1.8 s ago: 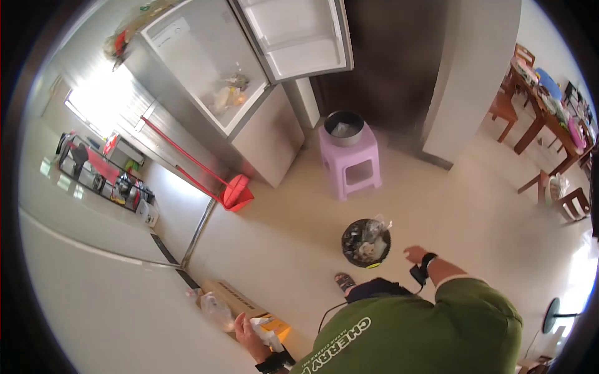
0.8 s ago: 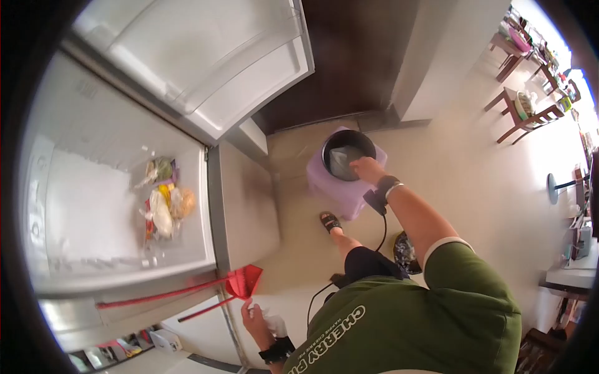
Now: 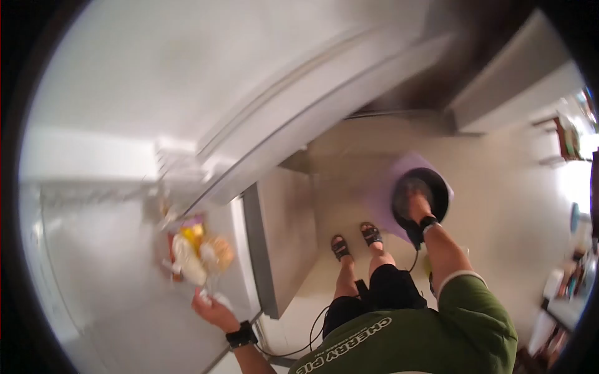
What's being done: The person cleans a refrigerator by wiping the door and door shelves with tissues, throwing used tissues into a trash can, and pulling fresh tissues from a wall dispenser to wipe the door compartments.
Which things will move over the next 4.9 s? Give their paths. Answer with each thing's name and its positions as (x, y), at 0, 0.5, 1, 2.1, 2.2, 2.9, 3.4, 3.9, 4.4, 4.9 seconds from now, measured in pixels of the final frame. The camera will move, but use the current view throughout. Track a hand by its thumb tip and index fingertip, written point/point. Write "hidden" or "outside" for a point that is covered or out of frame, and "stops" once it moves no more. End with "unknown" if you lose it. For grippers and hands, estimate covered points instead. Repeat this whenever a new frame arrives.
wet white tissue: (408, 194) (416, 206) (417, 199) (426, 206) (437, 197) hidden hidden hidden hidden hidden
dry white tissue: (220, 301) (214, 297) (218, 296) (209, 282) (207, 286) hidden hidden hidden hidden hidden
upper refrigerator door with clear shelves: (253, 84) (253, 84) (253, 84) (253, 84) (253, 84) (253, 84) outside outside outside outside
left hand: (207, 298)/(196, 290) (202, 293)/(192, 287) (202, 291)/(194, 283) (213, 282)/(190, 281) (211, 284)/(187, 284) unknown
right hand: (412, 201)/(409, 193) (416, 199)/(416, 199) (420, 188)/(419, 187) (427, 202)/(430, 197) (444, 193)/(445, 189) unknown

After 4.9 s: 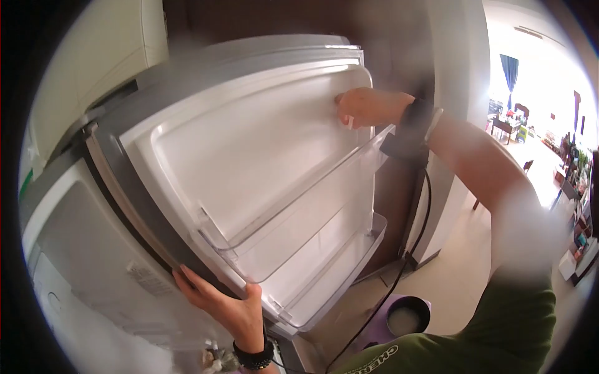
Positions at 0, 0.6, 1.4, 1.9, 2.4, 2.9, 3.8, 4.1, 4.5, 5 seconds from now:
wet white tissue: (350, 125) (283, 194) (314, 219) (382, 147) (391, 170) (168, 212) (115, 181) (202, 105) (380, 58) (406, 77)
upper refrigerator door with clear shelves: (276, 192) (270, 198) (284, 200) (302, 190) (298, 195) (289, 205) (295, 200) (294, 194) (292, 185) (288, 181)
left hand: (241, 283)/(180, 266) (239, 285)/(180, 266) (239, 271)/(181, 258) (230, 276)/(185, 261) (227, 266)/(191, 255) (236, 258)/(180, 252) (240, 269)/(178, 259) stops
right hand: (354, 125)/(347, 124) (290, 200)/(275, 199) (338, 221)/(319, 225) (393, 146)/(383, 149) (395, 168)/(393, 167) (200, 200)/(185, 190) (154, 181)/(137, 176) (250, 94)/(236, 89) (397, 71)/(394, 60) (405, 83)/(396, 89)

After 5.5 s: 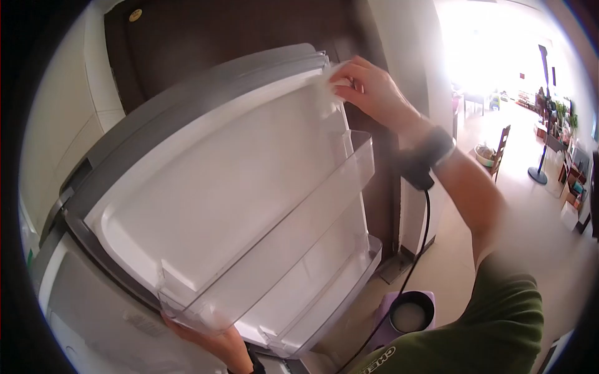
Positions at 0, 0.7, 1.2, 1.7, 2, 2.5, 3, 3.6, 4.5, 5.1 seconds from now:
wet white tissue: (332, 82) (284, 107) (300, 178) (226, 240) (196, 274) (190, 268) (196, 280) (233, 237) (319, 257) (278, 210)
upper refrigerator door with clear shelves: (248, 210) (248, 218) (249, 221) (244, 225) (239, 226) (242, 231) (242, 235) (241, 232) (232, 256) (241, 260)
left hand: (211, 302)/(164, 307) (202, 299)/(159, 302) (207, 302)/(161, 302) (202, 304)/(155, 302) (203, 301)/(155, 304) (204, 301)/(154, 302) (204, 300)/(155, 304) (203, 302)/(155, 303) (217, 298)/(141, 287) (202, 291)/(175, 274)
right hand: (340, 92)/(336, 81) (300, 108)/(293, 110) (300, 160)/(298, 161) (240, 238)/(238, 241) (202, 276)/(197, 281) (198, 254)/(201, 258) (196, 272)/(198, 272) (237, 229)/(245, 218) (335, 250)/(324, 242) (270, 230)/(276, 213)

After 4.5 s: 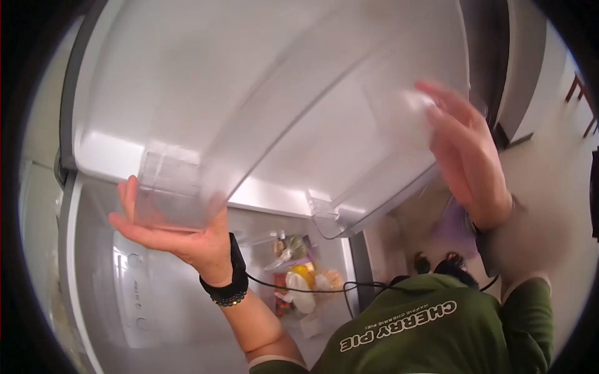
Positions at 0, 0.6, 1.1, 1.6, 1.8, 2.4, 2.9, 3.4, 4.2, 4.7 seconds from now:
wet white tissue: (404, 114) (329, 28) (279, 78) (237, 166) (303, 167) (365, 203) (383, 194) (173, 100) (209, 107) hidden
upper refrigerator door with clear shelves: (271, 108) (291, 111) (300, 113) (276, 108) (270, 97) (263, 80) (263, 80) (259, 78) (280, 88) (296, 93)
left hand: (224, 184)/(108, 213) (204, 177)/(134, 181) (218, 169)/(140, 174) (229, 164)/(144, 162) (222, 165)/(134, 165) (345, 224)/(322, 192) (371, 224)/(376, 211) (276, 188)/(206, 197) (296, 203)/(270, 207) (315, 212)/(297, 214)
right hand: (435, 109)/(416, 91) (318, 62)/(326, 35) (285, 110)/(286, 86) (254, 184)/(247, 174) (314, 172)/(302, 165) (373, 180)/(355, 183) (399, 178)/(374, 160) (169, 99)/(171, 91) (208, 89)/(198, 120) (155, 140)/(156, 137)

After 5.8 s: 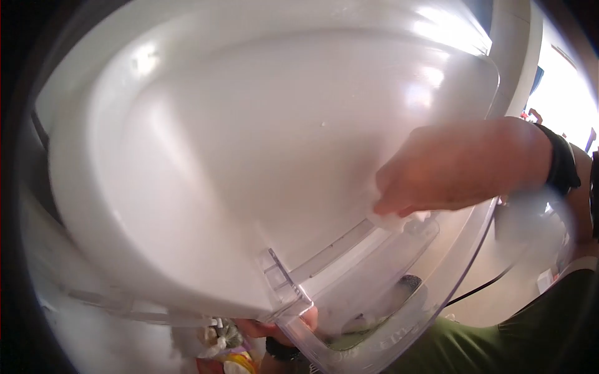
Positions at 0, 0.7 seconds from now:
upper refrigerator door with clear shelves: (290, 187) (291, 171)
right hand: (408, 204)/(397, 200) (389, 238)/(364, 239)

